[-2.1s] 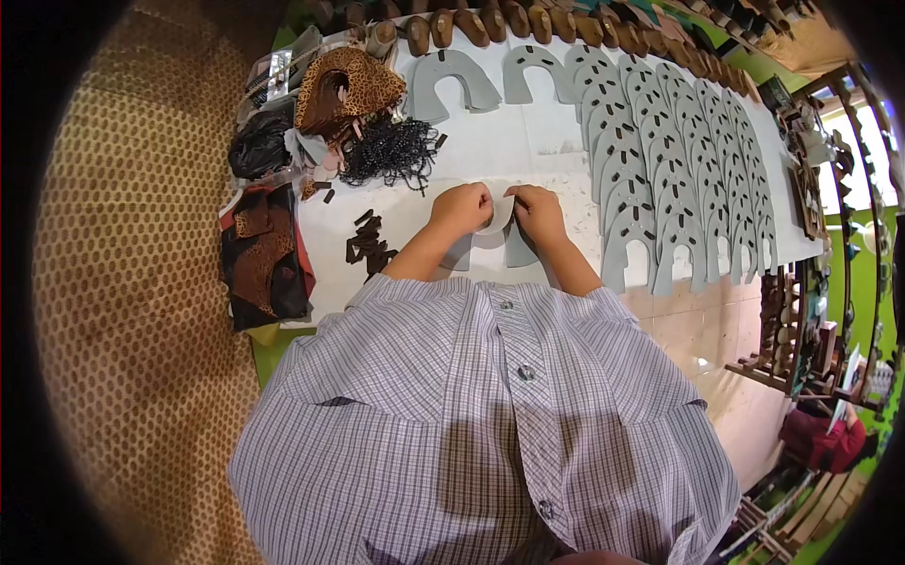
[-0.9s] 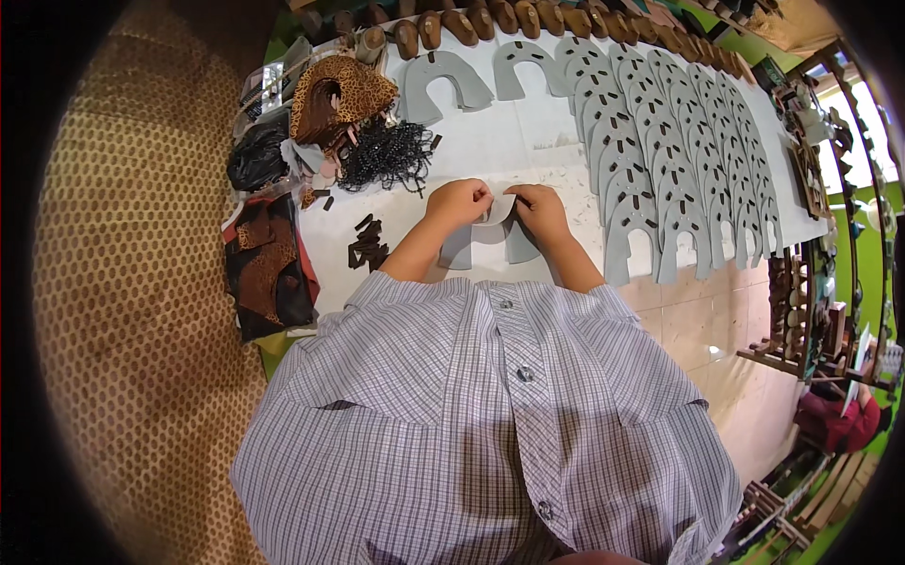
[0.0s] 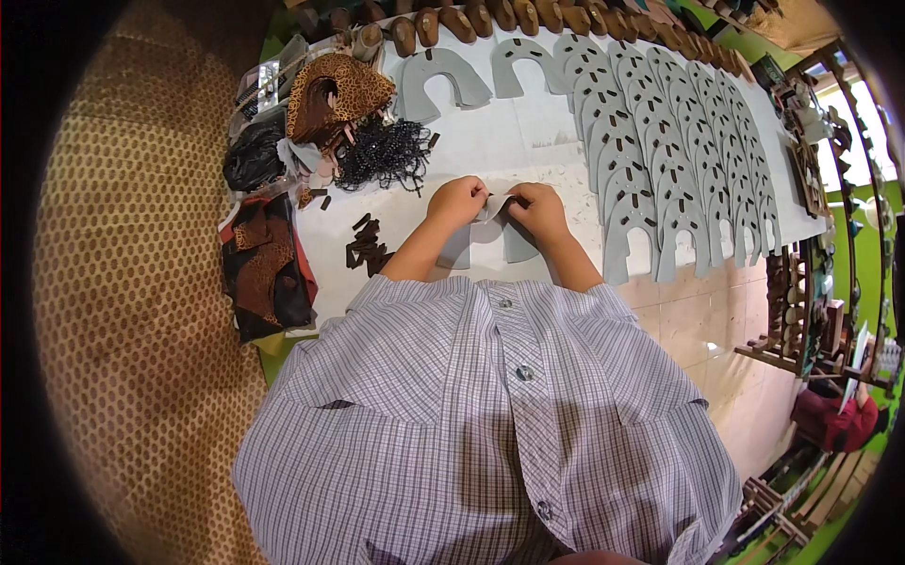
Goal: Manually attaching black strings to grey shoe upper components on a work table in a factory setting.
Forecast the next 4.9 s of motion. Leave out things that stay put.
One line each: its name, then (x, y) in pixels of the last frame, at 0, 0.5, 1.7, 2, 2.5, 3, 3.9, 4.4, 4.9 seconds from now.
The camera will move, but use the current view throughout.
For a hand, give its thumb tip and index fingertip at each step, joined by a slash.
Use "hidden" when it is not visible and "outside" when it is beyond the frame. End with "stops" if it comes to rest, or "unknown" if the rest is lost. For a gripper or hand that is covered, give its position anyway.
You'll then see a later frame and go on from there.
grey U-shaped shoe upper: (492, 209) (494, 206) (483, 200) (478, 191) (474, 192) stops
short black string loop: hidden (509, 205) (490, 196) stops
left hand: (485, 193)/(483, 195) (488, 194)/(486, 196) (479, 180)/(470, 187) (474, 191)/(455, 207) (464, 200)/(444, 177) (488, 220)/(481, 184) (482, 252)/(460, 217) (473, 251)/(453, 221) (469, 267)/(456, 243)
right hand: (512, 204)/(510, 194) (512, 202)/(509, 188) (497, 208)/(498, 200) (497, 208)/(500, 198) (497, 207)/(500, 196) (495, 210)/(497, 196) (498, 263)/(503, 220) (498, 258)/(497, 226) (500, 258)/(499, 230)

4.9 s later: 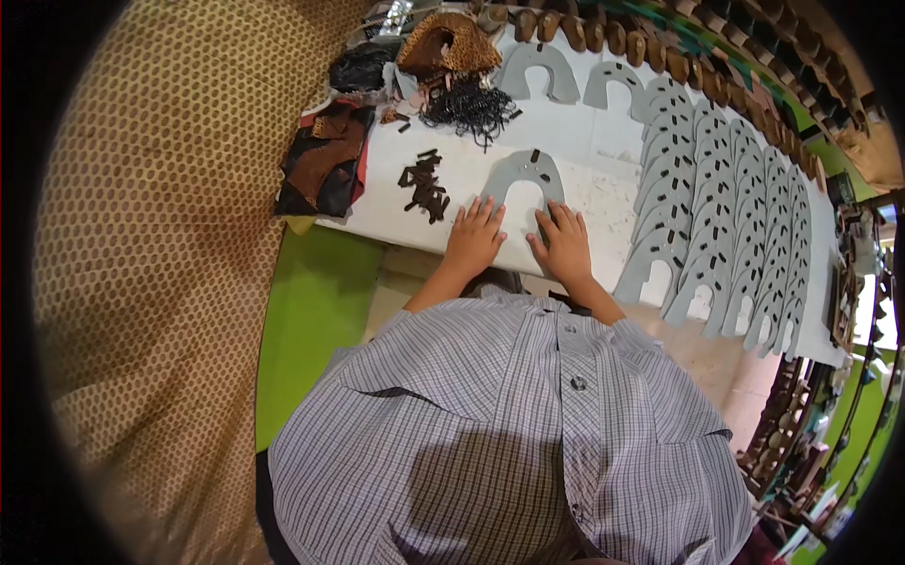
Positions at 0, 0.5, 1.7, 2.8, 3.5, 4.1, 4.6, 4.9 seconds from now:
left hand: (502, 236)/(499, 210) (430, 196)/(439, 187) (508, 182)/(505, 174) (513, 176)/(512, 173) (506, 187)/(515, 178) stops

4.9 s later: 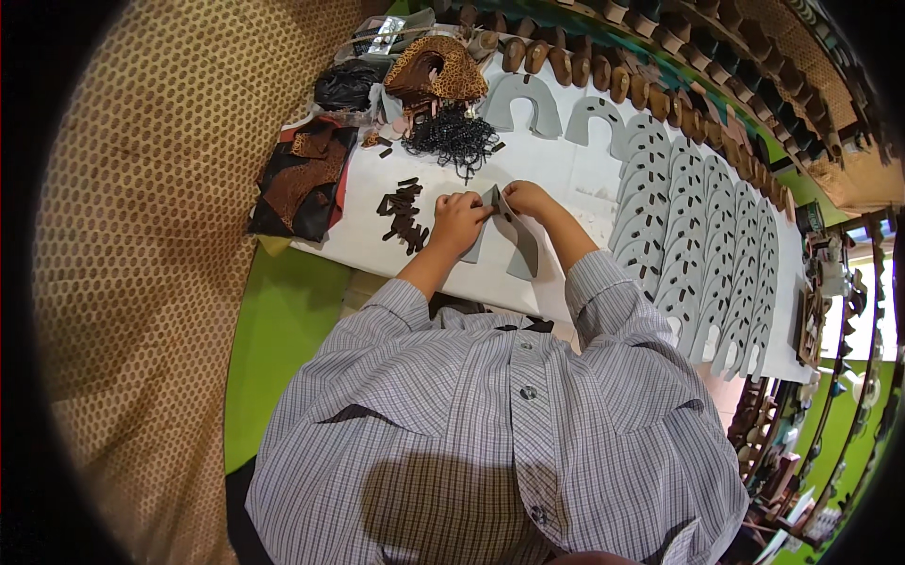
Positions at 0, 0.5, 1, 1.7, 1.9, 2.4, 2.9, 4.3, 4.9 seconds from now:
right hand: (497, 203)/(502, 207) (499, 204)/(502, 203) (499, 204)/(506, 204) (504, 206)/(500, 204) (502, 207)/(499, 203) (500, 206)/(503, 205) (508, 202)/(509, 202) (519, 203)/(528, 185) (505, 269)/(515, 237)

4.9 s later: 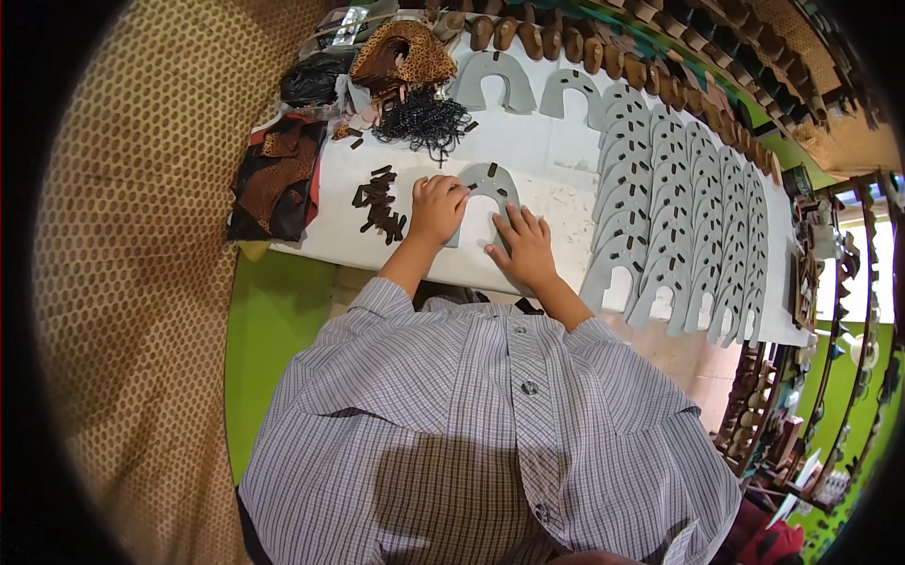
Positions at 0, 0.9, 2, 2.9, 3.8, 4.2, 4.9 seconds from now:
grey U-shaped shoe upper: (488, 184) (488, 184) (493, 188) (584, 98) (575, 101) stops
left hand: (464, 200)/(467, 192) (457, 208)/(453, 190) (467, 221)/(465, 214) (556, 96)/(554, 96) (549, 145)/(548, 141) (530, 133)/(530, 122) (462, 105)/(462, 102)
right hand: (489, 250)/(497, 217) (489, 256)/(497, 221) (528, 244)/(525, 230) (615, 120)/(612, 114) (605, 160)/(602, 155) (568, 152)/(565, 146) (525, 118)/(522, 115)

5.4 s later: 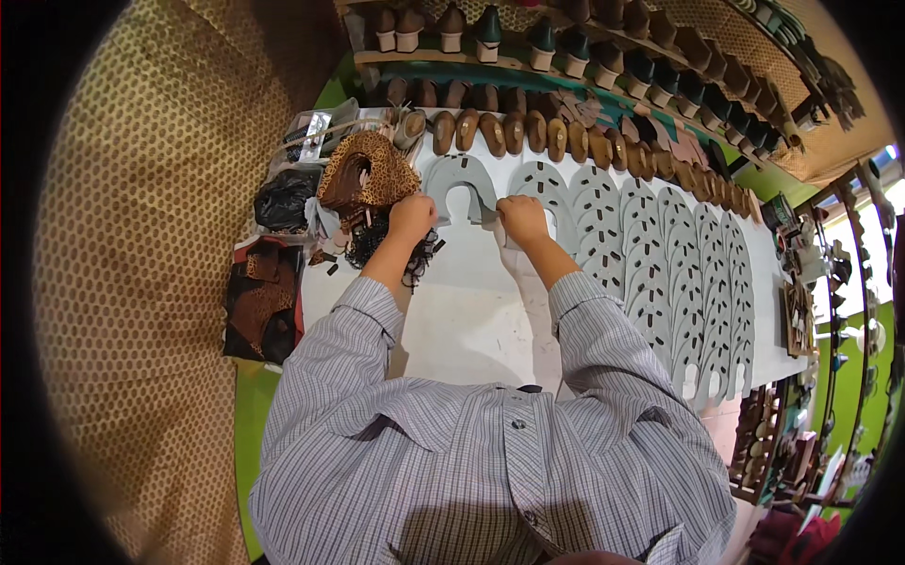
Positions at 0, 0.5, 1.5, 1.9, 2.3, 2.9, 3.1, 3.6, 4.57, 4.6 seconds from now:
grey U-shaped shoe upper: (461, 171) (464, 188) (477, 293) stops
short black string loop: hidden hidden hidden hidden hidden (379, 357) (385, 347) (487, 294) (495, 296) (494, 296)
left hand: (433, 215)/(431, 215) (435, 214)/(432, 211) (467, 339)/(457, 307) (471, 350)/(459, 316) (468, 355)/(460, 323) (468, 354)/(464, 321) (466, 352)/(463, 321) (468, 357)/(460, 327) stops
right hand: (505, 213)/(501, 213) (510, 215)/(508, 216) (485, 341)/(489, 320) (478, 350)/(494, 317) (482, 347)/(491, 323) (385, 352)/(390, 341) (386, 348)/(392, 341) (484, 303)/(480, 293) (500, 301)/(501, 294) (500, 302)/(501, 295)

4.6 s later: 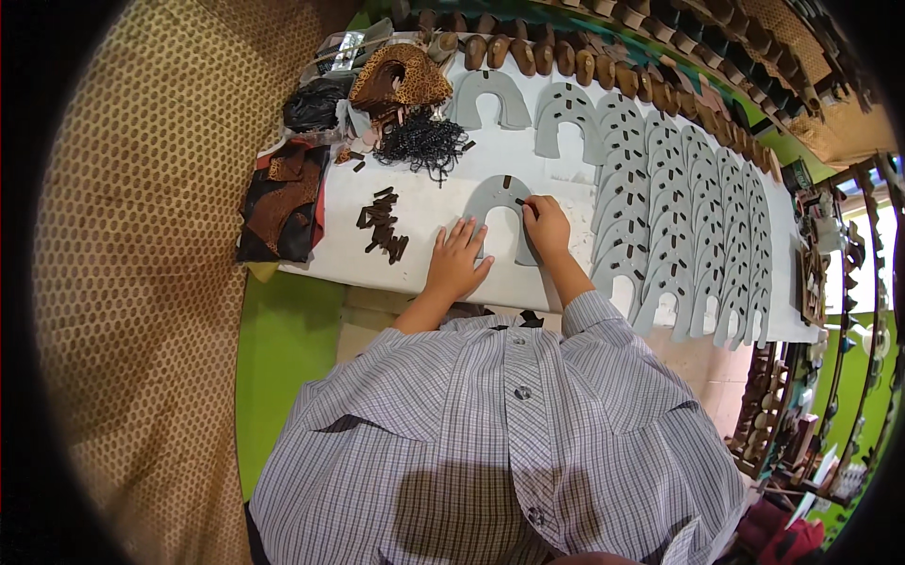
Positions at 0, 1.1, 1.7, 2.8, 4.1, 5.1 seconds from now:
left hand: (490, 259)/(482, 228) (498, 221)/(496, 195) (498, 219)/(497, 195) (492, 215)/(488, 191) (502, 191)/(499, 179) (518, 203)/(508, 199)
right hand: (526, 207)/(527, 202) (504, 210)/(510, 183) (498, 203)/(507, 181) (524, 210)/(528, 206) (523, 212)/(526, 207) (525, 218)/(522, 208)

